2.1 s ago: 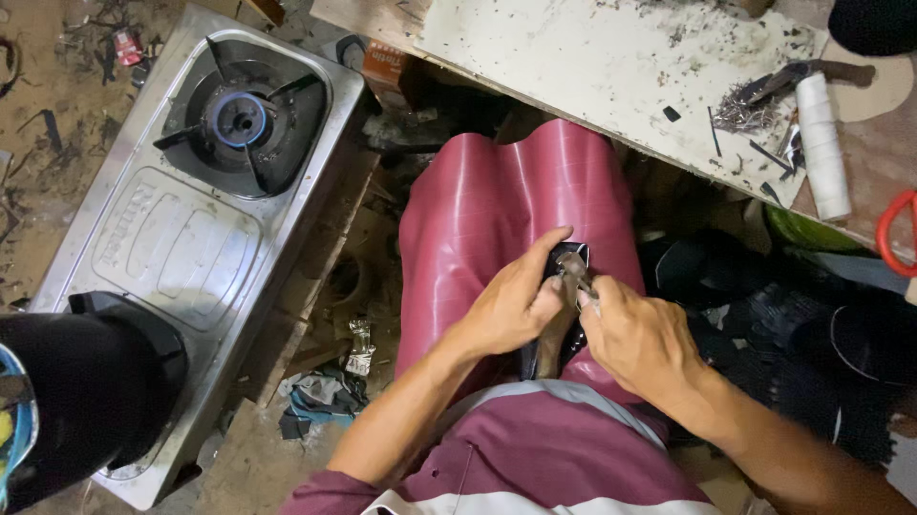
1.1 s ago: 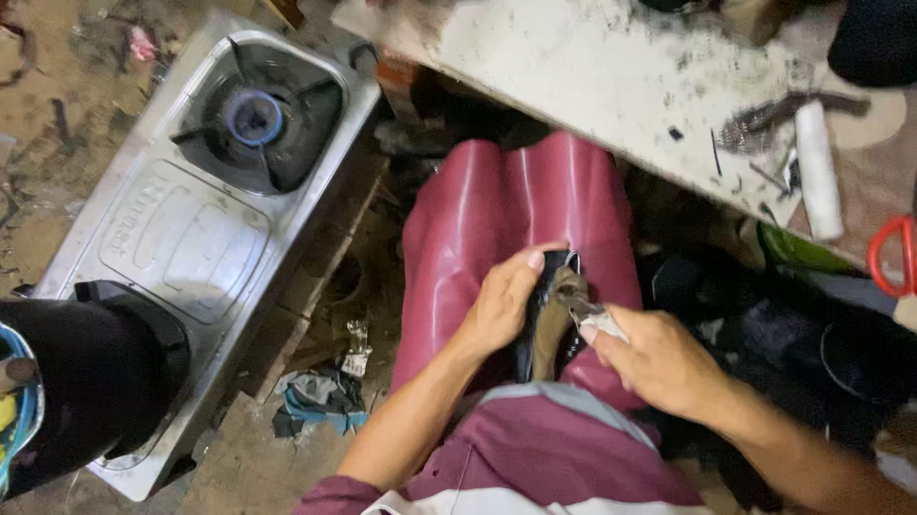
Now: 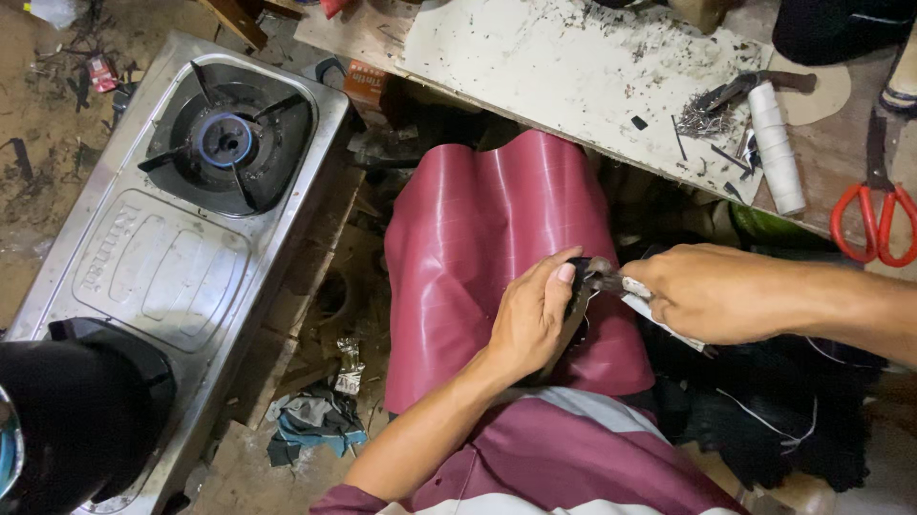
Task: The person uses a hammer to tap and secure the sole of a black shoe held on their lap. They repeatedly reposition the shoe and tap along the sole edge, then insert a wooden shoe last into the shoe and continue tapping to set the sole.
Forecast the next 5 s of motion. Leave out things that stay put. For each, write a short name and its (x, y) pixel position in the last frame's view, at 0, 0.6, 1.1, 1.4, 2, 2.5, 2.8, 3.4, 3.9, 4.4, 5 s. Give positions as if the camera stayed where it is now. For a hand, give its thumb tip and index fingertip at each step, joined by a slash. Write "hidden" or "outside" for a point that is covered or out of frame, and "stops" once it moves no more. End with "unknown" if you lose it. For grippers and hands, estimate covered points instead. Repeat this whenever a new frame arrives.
black shoe on a wooden last: (570, 312) (548, 273) (496, 243) (500, 248) (512, 259) (509, 255) (508, 260) (512, 271) (512, 277) (511, 284) (512, 289)
pincers with white-wrapped handles: (633, 295) (600, 274) (521, 247) (530, 270) (557, 251) (551, 273) (537, 276) (541, 298) (541, 314) (538, 329) (539, 341)
left hand: (567, 268)/(576, 249) (523, 252)/(542, 217) (462, 228)/(477, 190) (478, 226)/(490, 198) (517, 268)/(509, 207) (499, 255)/(495, 215) (488, 261)/(491, 224) (493, 271)/(486, 233) (497, 286)/(492, 243) (496, 304)/(495, 262) (498, 318)/(494, 271)
right hand: (657, 305)/(639, 299) (606, 303)/(589, 239) (561, 249)/(530, 199) (544, 282)/(529, 223) (616, 275)/(561, 221) (577, 303)/(535, 239) (551, 282)/(525, 230) (551, 309)/(531, 250) (550, 322)/(532, 265) (548, 347)/(531, 284) (550, 360)/(538, 302)

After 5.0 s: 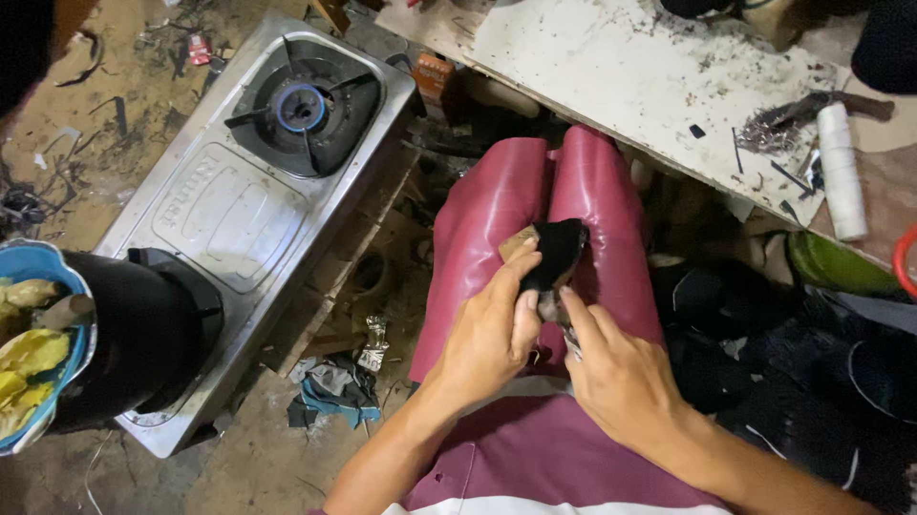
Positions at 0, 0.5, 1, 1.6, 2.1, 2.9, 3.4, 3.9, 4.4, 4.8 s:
black shoe on a wooden last: (547, 272) (545, 275) (546, 274) (531, 270) (499, 315) (553, 299) (547, 298) (552, 300) stops
pincers with white-wrapped handles: (566, 330) (562, 340) (587, 369) (618, 329) (793, 214) outside stops
hammer with white-wrapped handle: (838, 157) (838, 157) (838, 157) (838, 157) (838, 157) (833, 150) (653, 299) (624, 278) (623, 294) (621, 275)
left hand: (530, 298)/(532, 252) (530, 306)/(529, 259) (534, 326)/(534, 282) (506, 291)/(509, 253) (463, 275)/(477, 263) (591, 202)/(596, 208) (583, 198)/(591, 214) (583, 202)/(594, 218) (568, 190)/(595, 215) (548, 168)/(598, 213)
right hand: (574, 352)/(570, 294) (567, 359)/(568, 302) (588, 383)/(578, 379) (593, 336)/(581, 305) (760, 225)/(798, 219) (809, 157)/(850, 134) (633, 318)/(633, 299) (618, 318)/(622, 283) (612, 333)/(616, 325) (607, 299)/(618, 286)

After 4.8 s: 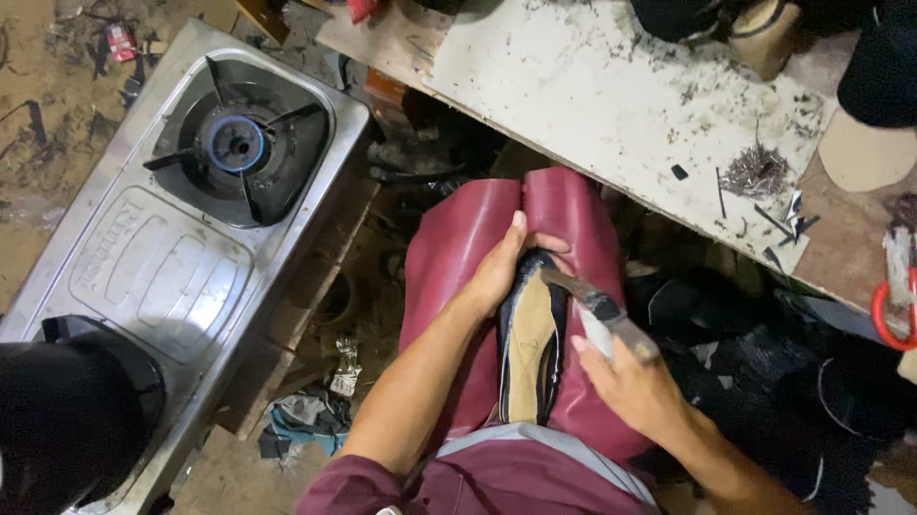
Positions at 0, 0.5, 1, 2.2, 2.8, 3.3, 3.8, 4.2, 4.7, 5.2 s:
black shoe on a wooden last: (532, 340) (533, 337) (536, 336) (539, 341) (551, 357) (538, 366) (522, 369) (509, 363) (504, 366) (534, 328)
hammer with white-wrapped handle: (600, 326) (642, 297) (632, 285) (600, 321) (698, 365) (634, 371) (669, 397) (599, 374) (651, 165) (667, 193)
left hand: (520, 203)/(574, 245) (513, 206)/(573, 240) (504, 203)/(575, 226) (500, 195)/(569, 206) (563, 327)/(570, 280) (554, 347)/(557, 299) (529, 346)/(533, 292) (513, 344)/(520, 288) (478, 307)/(510, 285) (458, 242)/(502, 223)
right hand: (586, 344)/(596, 327) (614, 317)/(610, 315) (591, 310)/(604, 261) (595, 342)/(593, 308) (667, 378)/(671, 356) (638, 401)/(636, 359) (624, 403)/(627, 366) (604, 395)/(600, 364) (659, 192)/(675, 144) (593, 338)/(557, 308)

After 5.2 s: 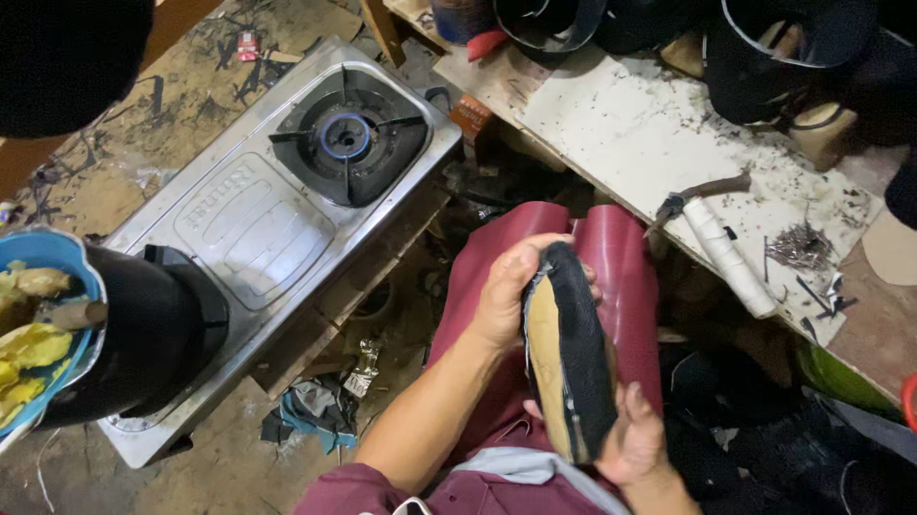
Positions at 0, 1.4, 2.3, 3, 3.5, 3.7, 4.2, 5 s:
black shoe on a wooden last: (569, 351) (570, 386) (567, 380) (570, 390) (557, 397) (548, 400) (553, 380) (563, 365)
pincers with white-wrapped handles: outside outside outside outside outside outside outside (750, 393)
left hand: (523, 250)/(562, 244) (517, 266)/(549, 272) (568, 406)/(574, 303) (573, 400)/(583, 320) (563, 438)/(564, 338) (556, 456)/(520, 317) (561, 415)/(567, 334) (576, 358)/(575, 292)
right hand: (621, 375)/(587, 345) (580, 498)/(637, 453) (571, 385)/(579, 319) (573, 391)/(574, 338) (593, 451)/(608, 340) (646, 404)/(662, 335) (738, 359)/(756, 330) (853, 353)/(885, 342)

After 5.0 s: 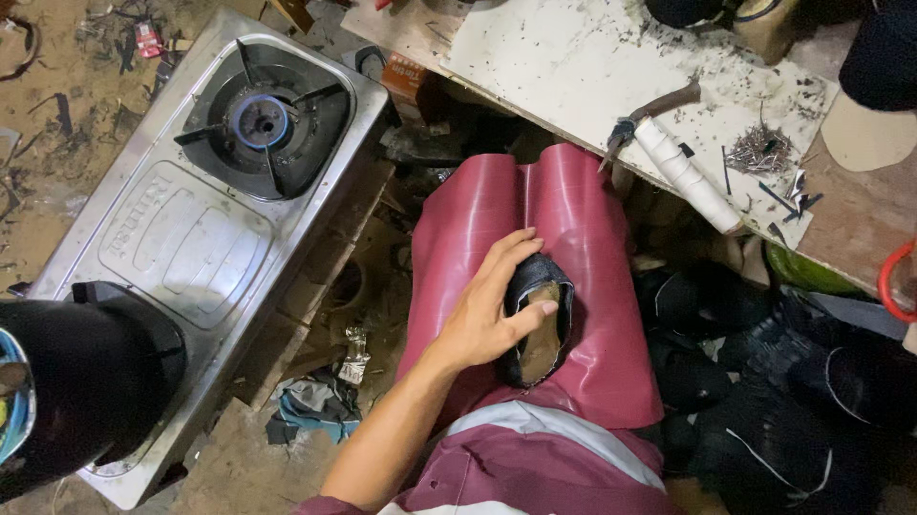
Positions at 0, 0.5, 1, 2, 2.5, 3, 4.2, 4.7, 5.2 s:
black shoe on a wooden last: (537, 320) (554, 321) (570, 331) (564, 318) (538, 316) (542, 317) (572, 302) (535, 239) (542, 231)
pincers with white-wrapped handles: (730, 308) (640, 349) (645, 366) (623, 332) (698, 315) (832, 175) (637, 332) (608, 344) (560, 295)
left hand: (549, 311)/(537, 244) (563, 318)/(559, 245) (573, 353)/(582, 276) (567, 325)/(572, 252) (549, 291)/(541, 233) (554, 292)/(545, 237) (580, 322)/(569, 249) (499, 289)/(509, 225) (514, 268)/(524, 226)
right hand: (823, 247)/(853, 230) (645, 382)/(627, 367) (648, 383)/(622, 372) (620, 355)/(606, 314) (699, 342)/(684, 301) (832, 197)/(843, 180) (632, 338)/(620, 303) (609, 350)/(590, 326) (558, 304)/(549, 275)

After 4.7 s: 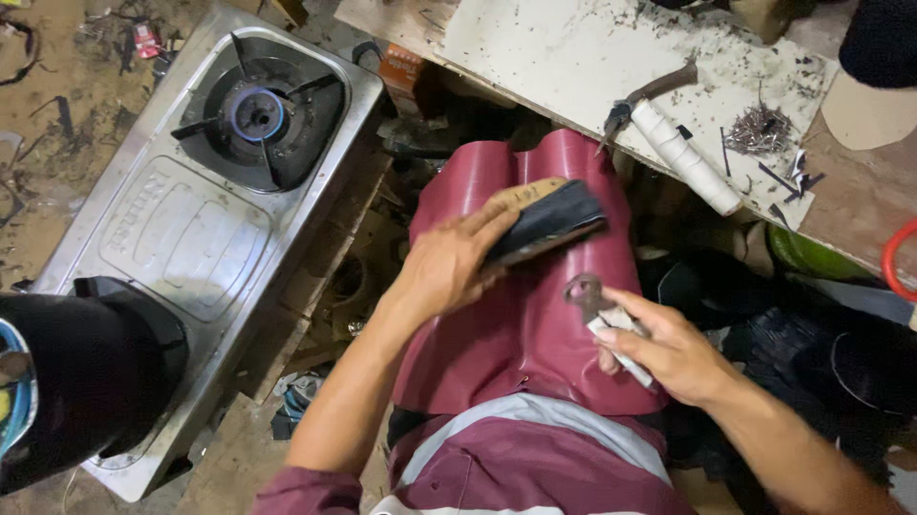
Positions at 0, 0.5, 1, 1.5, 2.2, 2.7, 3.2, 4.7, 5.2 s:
pincers with white-wrapped handles: (608, 329) (559, 282) (566, 273) (565, 272) (609, 263) (532, 312) (531, 294) (579, 291) (535, 298)
left hand: (498, 278)/(506, 213) (512, 256)/(521, 213) (512, 259)/(526, 217) (530, 253)/(533, 212) (535, 245)/(550, 190) (469, 252)/(476, 220) (484, 276)/(491, 242) (502, 271)/(519, 216) (507, 253)/(524, 206)
right hand: (609, 337)/(591, 313) (557, 292)/(549, 263) (575, 289)/(570, 257) (576, 293)/(573, 262) (589, 262)/(602, 253) (539, 320)/(522, 308) (540, 315)/(528, 275) (557, 287)/(569, 276) (530, 307)/(545, 307)

